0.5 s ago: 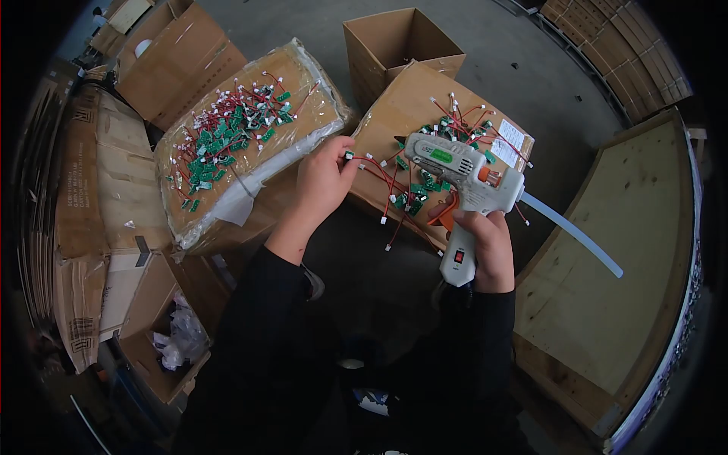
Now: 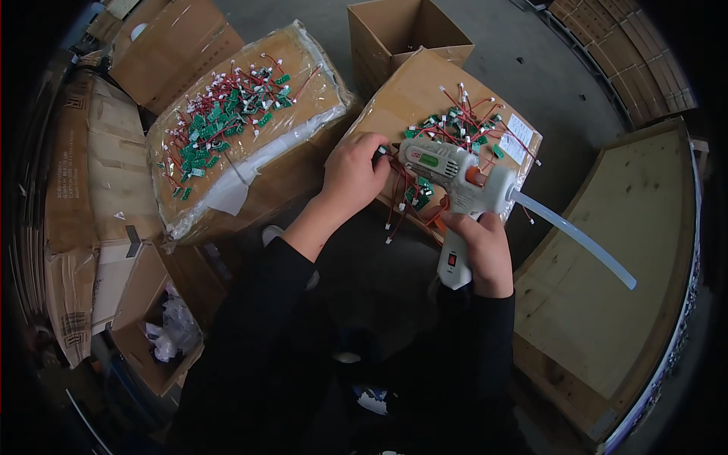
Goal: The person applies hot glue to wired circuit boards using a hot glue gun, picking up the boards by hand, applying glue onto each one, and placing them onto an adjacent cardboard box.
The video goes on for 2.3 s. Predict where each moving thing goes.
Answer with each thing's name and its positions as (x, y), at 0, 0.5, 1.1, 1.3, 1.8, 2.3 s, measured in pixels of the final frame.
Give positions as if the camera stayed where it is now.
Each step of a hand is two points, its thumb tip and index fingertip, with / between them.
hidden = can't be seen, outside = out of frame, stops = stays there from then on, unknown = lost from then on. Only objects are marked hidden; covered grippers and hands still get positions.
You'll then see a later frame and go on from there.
white hot glue gun: (463, 182) (472, 178) (483, 176) (483, 176) (493, 176) (492, 175)
small green circuit board with red wire: (381, 151) (360, 139) (362, 133) (364, 125) (359, 160) (361, 158)
left hand: (382, 157)/(383, 143) (366, 144)/(361, 122) (366, 137)/(366, 124) (364, 131)/(365, 120) (362, 140)/(358, 137) (348, 123)/(352, 137)
right hand: (449, 216)/(450, 193) (456, 212)/(458, 187) (472, 205)/(463, 190) (473, 205)/(470, 183) (483, 205)/(472, 187) (484, 205)/(477, 178)

